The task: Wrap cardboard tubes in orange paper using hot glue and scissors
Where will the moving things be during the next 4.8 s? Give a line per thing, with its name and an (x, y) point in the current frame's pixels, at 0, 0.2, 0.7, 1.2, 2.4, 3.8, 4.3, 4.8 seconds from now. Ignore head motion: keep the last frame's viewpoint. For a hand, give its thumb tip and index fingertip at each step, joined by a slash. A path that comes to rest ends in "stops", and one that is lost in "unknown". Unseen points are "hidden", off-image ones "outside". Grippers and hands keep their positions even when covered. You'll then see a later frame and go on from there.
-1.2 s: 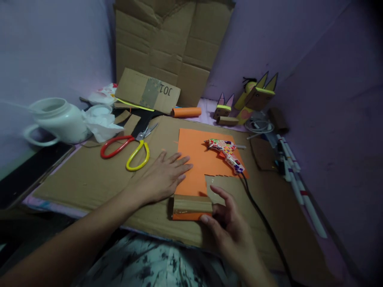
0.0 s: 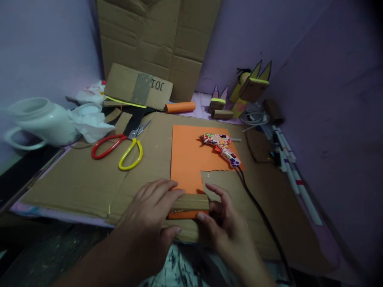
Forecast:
cardboard tube: (189, 205) (188, 205) (189, 205) (189, 202) (185, 194) (190, 192) (191, 190) (192, 187)
orange paper sheet: (193, 154) (193, 154) (193, 155) (193, 153) (189, 151) (187, 158) (190, 158) (186, 155)
left hand: (169, 222)/(184, 196) (169, 213)/(180, 188) (168, 223)/(182, 196) (173, 216)/(186, 191) (169, 203)/(176, 197) (177, 164)/(180, 163) (177, 167)/(179, 167) (177, 168)/(180, 164)
right hand: (199, 209)/(204, 186) (198, 210)/(204, 187) (199, 209)/(203, 186) (196, 206)/(200, 183) (200, 192)/(200, 170) (192, 204)/(186, 188) unknown

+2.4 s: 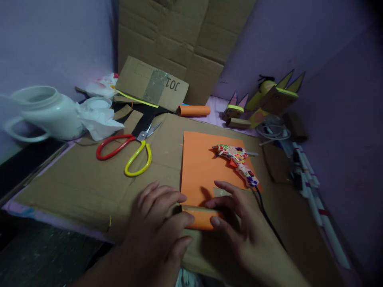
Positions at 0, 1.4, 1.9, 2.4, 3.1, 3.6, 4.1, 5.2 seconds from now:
cardboard tube: (199, 216) (207, 212) (208, 208) (210, 205) (206, 196) (203, 197) (199, 195) (198, 191)
orange paper sheet: (208, 166) (202, 171) (203, 171) (202, 167) (200, 163) (199, 163) (205, 159) (212, 160)
left hand: (181, 226)/(192, 223) (188, 175)/(192, 174) (187, 178)/(190, 178) (188, 180)/(191, 175) (186, 178)/(192, 175) (186, 173)/(192, 173) (189, 203)/(191, 200) (182, 192)/(180, 188)
right hand: (215, 214)/(215, 187) (203, 225)/(198, 205) unknown

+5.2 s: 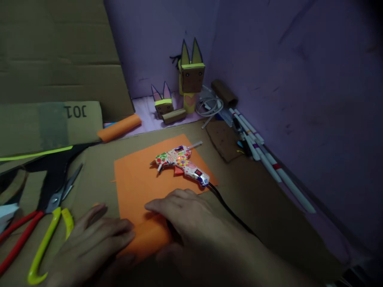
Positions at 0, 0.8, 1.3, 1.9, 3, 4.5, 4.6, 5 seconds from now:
cardboard tube: (144, 240) (143, 247) (145, 251) (149, 244) (148, 249) hidden hidden (131, 253)
orange paper sheet: (154, 183) (151, 185) (155, 188) (155, 188) (144, 195) (152, 184) (141, 185) (97, 205)
left hand: (129, 251)/(132, 240) (139, 265)/(142, 242) (134, 184)/(140, 166) (134, 185)/(141, 167) (90, 180)/(103, 167) (111, 176)/(114, 177) (95, 181)/(103, 181) unknown
right hand: (159, 256)/(144, 209) (163, 251)/(146, 229) (138, 276)/(139, 249) (127, 283)/(136, 246) (188, 218)/(186, 206) unknown

